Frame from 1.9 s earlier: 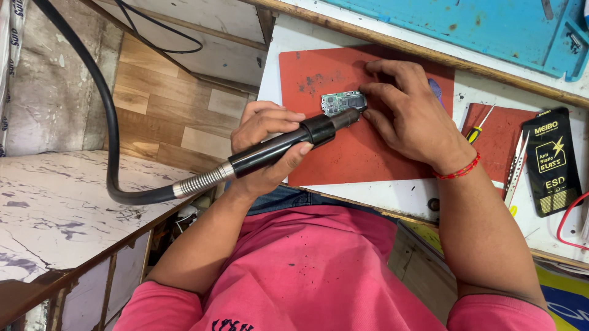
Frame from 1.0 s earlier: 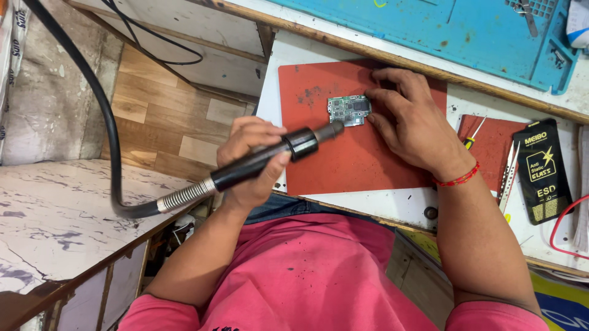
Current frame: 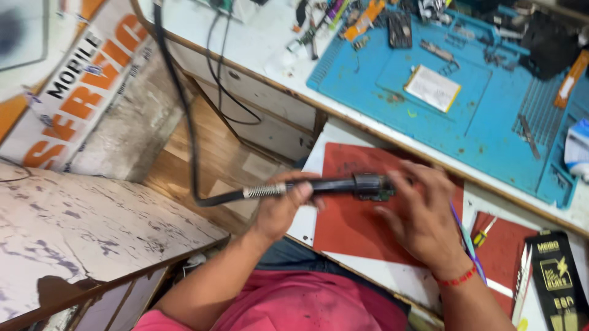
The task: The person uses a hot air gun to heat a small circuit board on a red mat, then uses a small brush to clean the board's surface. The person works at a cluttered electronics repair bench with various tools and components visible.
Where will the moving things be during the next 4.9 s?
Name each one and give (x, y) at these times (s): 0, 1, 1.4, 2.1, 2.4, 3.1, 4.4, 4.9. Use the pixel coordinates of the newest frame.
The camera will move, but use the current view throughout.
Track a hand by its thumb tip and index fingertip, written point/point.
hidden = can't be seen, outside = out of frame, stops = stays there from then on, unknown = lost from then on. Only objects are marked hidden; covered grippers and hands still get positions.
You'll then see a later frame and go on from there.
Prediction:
black hot air gun with hose: (336, 187) (249, 50) stops
small green circuit board: (375, 194) (375, 194) (380, 193) (380, 190) (384, 192) (387, 188) (375, 190) (376, 187)
small purple brush: (463, 234) (463, 234) (452, 209) (384, 199) (391, 194) (403, 185) (389, 186) (381, 204)
left hand: (302, 184)/(313, 173) (374, 179)/(366, 153) (374, 206)/(377, 176) (372, 207)/(375, 180) (374, 209)/(373, 179) (372, 203)/(367, 174) (366, 204)/(358, 179) (365, 206)/(358, 176)
right hand: (380, 210)/(393, 173) (448, 216)/(465, 199) (433, 226)/(434, 208) (408, 248)/(400, 215) (401, 243)/(391, 205) (404, 238)/(391, 203) (409, 239)/(401, 203) (395, 229)/(382, 200)

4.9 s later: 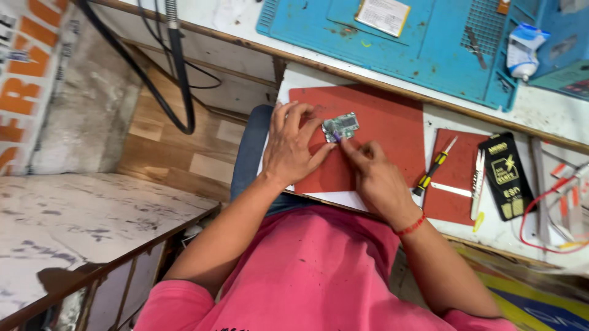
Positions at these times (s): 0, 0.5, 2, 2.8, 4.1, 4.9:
small purple brush: (339, 138) (343, 136) (337, 139) (353, 134) (340, 142) (339, 146)
right hand: (363, 163)/(348, 138) (369, 164)/(355, 136) (368, 165)/(350, 135) (369, 164)/(354, 136) (370, 171)/(351, 140) (371, 174)/(351, 143)

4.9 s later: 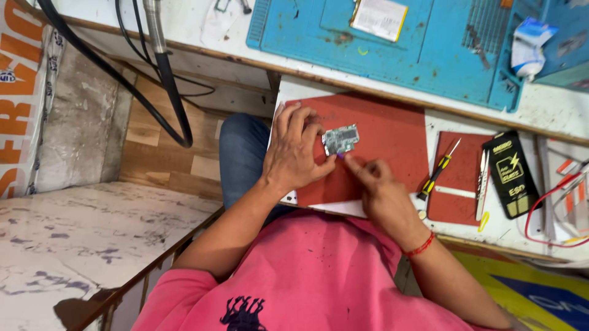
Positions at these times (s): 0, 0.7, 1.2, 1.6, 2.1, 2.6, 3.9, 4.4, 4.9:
small purple brush: (341, 155) (340, 152) (354, 139) (343, 152) (346, 143) (360, 131) (344, 156) (360, 129) (357, 138)
right hand: (374, 182)/(352, 152) (371, 178)/(349, 149) (374, 177)/(355, 145) (374, 179)/(352, 149) (364, 180)/(347, 148) (378, 176)/(357, 146) stops

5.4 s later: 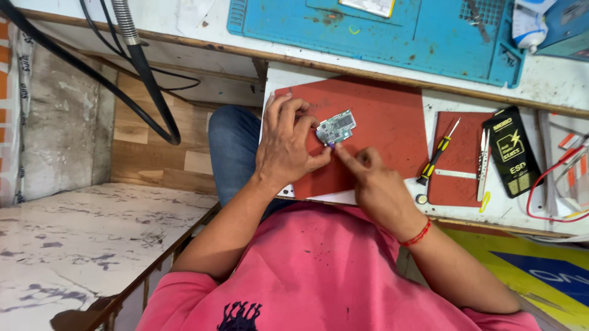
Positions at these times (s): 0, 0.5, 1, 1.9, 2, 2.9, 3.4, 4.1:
small green circuit board: (336, 128) (335, 137) (334, 141) stops
small purple brush: (332, 144) (334, 151) (353, 134) (350, 142) (349, 145) (355, 136) (355, 132) (345, 140)
left hand: (325, 148)/(311, 126) (328, 160)/(313, 123) (326, 161)/(311, 136) (329, 159)/(312, 134) (330, 159)/(314, 134) (333, 161)/(318, 136) (332, 160)/(317, 136) (329, 160)/(313, 133)
right hand: (369, 169)/(344, 138) (365, 181)/(340, 148) (372, 177)/(350, 145) (372, 177)/(354, 145) (373, 176)/(353, 146) (376, 173)/(361, 142) (378, 170)/(363, 139) (370, 171)/(350, 143)

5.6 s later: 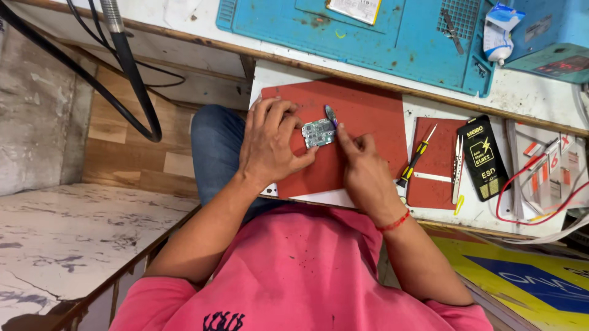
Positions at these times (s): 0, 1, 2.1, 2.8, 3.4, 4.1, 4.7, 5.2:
small green circuit board: (318, 132) (322, 127) (325, 121) stops
small purple brush: (335, 121) (323, 140) (346, 114) (342, 122) (330, 132) (331, 134) (326, 138) (322, 135)
left hand: (315, 149)/(300, 126) (317, 142)/(301, 117) (318, 144)/(305, 118) (321, 141)/(304, 115) (320, 146)/(304, 121) stops
right hand: (357, 164)/(341, 129) (355, 169)/(333, 141) (368, 150)/(350, 116) (365, 152)/(350, 124) (357, 163)/(335, 130) (358, 162)/(335, 134) (358, 167)/(332, 138) (353, 166)/(326, 133)

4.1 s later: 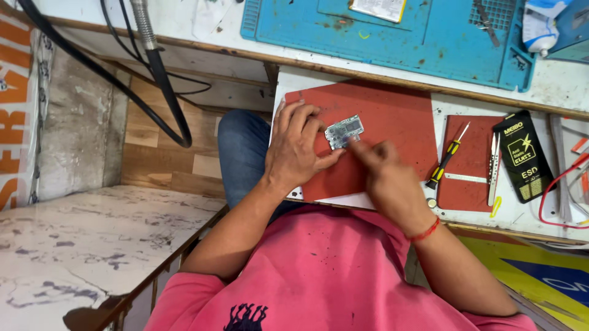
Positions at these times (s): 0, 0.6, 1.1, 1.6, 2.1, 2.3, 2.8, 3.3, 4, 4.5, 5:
small purple brush: (348, 140) (343, 144) (339, 141) (341, 144) (359, 127) (356, 126) (355, 129) (345, 143) (341, 146) (342, 147) (342, 141)
right hand: (375, 167)/(352, 140) (376, 173)/(349, 144) (370, 171)/(343, 139) (373, 169)/(351, 134) (379, 164)/(360, 131) (376, 163)/(359, 130) (377, 164)/(360, 134) (375, 174)/(351, 141) stops

